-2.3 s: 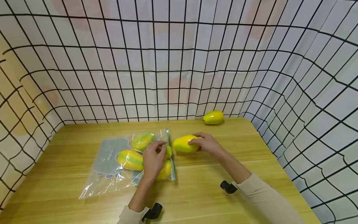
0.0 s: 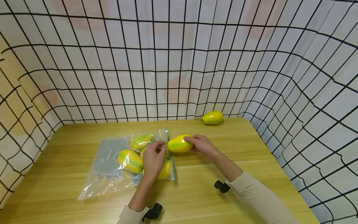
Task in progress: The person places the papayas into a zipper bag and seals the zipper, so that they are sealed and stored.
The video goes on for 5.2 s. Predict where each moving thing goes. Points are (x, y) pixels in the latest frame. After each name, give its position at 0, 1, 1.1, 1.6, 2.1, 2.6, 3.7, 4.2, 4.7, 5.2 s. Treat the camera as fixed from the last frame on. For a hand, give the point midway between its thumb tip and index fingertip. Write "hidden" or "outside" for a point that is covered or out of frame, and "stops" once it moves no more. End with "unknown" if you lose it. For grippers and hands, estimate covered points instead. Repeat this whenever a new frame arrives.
yellow-green papaya: (181, 144) (178, 147) (178, 148) (176, 149) (175, 150) (174, 151) (170, 152) (167, 151) (164, 151) (159, 151)
right hand: (188, 139) (185, 143) (184, 144) (183, 146) (186, 147) (183, 146) (180, 149) (179, 150) (177, 151) (174, 152)

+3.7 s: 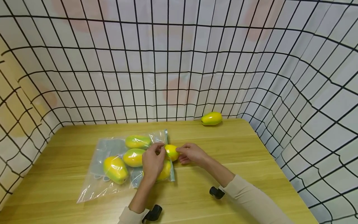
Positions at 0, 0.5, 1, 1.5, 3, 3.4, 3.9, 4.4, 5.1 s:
yellow-green papaya: (169, 152) (167, 152) (163, 152) (159, 152) (154, 153) stops
right hand: (179, 150) (178, 151) (176, 152) (174, 153) (177, 148) (185, 142) (197, 131) (211, 120) (217, 114)

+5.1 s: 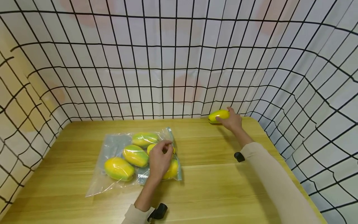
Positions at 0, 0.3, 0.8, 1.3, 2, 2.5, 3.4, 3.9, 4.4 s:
right hand: (225, 112) (224, 111) (223, 112) (223, 113) (224, 116) (221, 116) (221, 119) stops

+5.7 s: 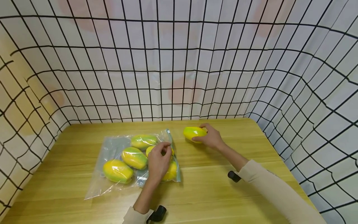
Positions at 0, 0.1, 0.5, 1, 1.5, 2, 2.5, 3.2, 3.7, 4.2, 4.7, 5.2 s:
yellow-green papaya: (195, 134) (193, 136) (186, 143) (183, 144) (182, 144) (184, 145) (187, 147) (185, 149) (185, 150) (182, 151) (179, 151) (175, 152)
right hand: (199, 132) (197, 134) (190, 140) (186, 140) (185, 141) (188, 141) (192, 142) (190, 144) (189, 145) (185, 146) (184, 145) (183, 149)

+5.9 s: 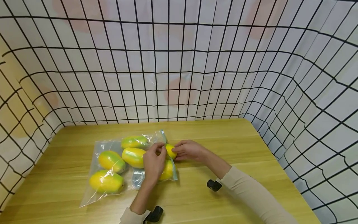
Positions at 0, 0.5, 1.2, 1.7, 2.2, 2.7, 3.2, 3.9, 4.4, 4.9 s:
yellow-green papaya: (166, 151) (163, 151) (159, 152) (159, 153) (155, 154) (151, 155) stops
left hand: (167, 146) (168, 145) (168, 145) (168, 145) (167, 145) (169, 146) (170, 146) (170, 147) (170, 143) (166, 131)
right hand: (175, 149) (174, 150) (174, 150) (174, 150) (173, 146) (172, 145) (169, 150) (173, 147) (176, 142) (172, 137)

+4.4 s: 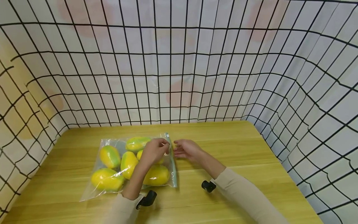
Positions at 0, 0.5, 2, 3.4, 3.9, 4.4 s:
left hand: (172, 145) (168, 133) (171, 132) (170, 132) (169, 131) (166, 128)
right hand: (178, 143) (174, 139) (171, 136) (173, 148) (174, 164) (177, 180)

